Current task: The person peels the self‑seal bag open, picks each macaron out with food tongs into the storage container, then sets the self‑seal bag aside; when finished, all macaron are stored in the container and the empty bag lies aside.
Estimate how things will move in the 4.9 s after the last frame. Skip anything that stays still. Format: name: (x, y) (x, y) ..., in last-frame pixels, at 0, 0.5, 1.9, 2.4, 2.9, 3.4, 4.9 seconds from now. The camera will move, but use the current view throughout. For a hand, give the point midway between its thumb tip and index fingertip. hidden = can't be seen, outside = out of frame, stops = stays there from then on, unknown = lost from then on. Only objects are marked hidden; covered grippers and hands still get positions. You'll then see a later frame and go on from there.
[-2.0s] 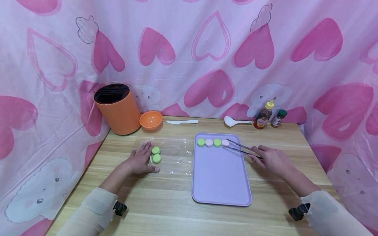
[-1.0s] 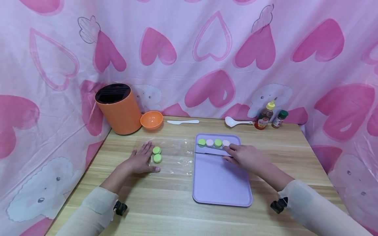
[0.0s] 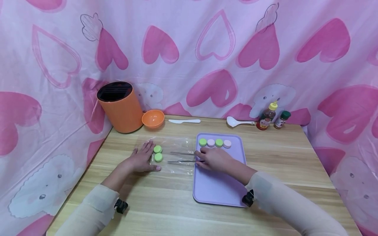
metal food tongs: (187, 158) (179, 158) (179, 158) (179, 157) (185, 155) (200, 153) (221, 154)
green macaron: (158, 157) (158, 157) (160, 157) (160, 156) (166, 153) (182, 149) (203, 150)
right hand: (197, 161) (189, 162) (187, 162) (186, 161) (192, 158) (208, 157) (229, 160)

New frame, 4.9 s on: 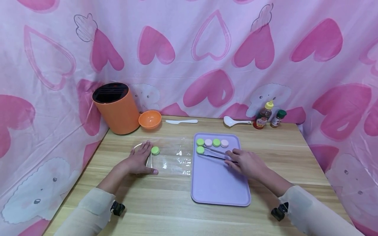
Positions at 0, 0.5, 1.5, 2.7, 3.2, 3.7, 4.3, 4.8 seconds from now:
metal food tongs: (218, 154) (207, 152) (178, 154) (174, 153) (175, 153) (181, 151) (200, 151) (215, 151)
green macaron: (155, 150) (155, 150) (155, 150) (156, 150) (157, 150) (163, 149) (182, 149) (197, 146)
right hand: (226, 160) (216, 156) (188, 157) (180, 155) (179, 157) (185, 154) (206, 155) (221, 155)

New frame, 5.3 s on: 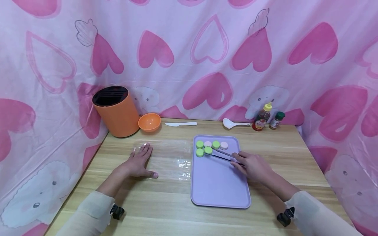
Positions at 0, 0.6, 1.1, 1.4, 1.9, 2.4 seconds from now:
metal food tongs: (226, 156) (226, 156) (225, 157) (227, 156) (240, 156) (255, 157)
right hand: (233, 162) (233, 163) (233, 163) (238, 163) (251, 166) (262, 166)

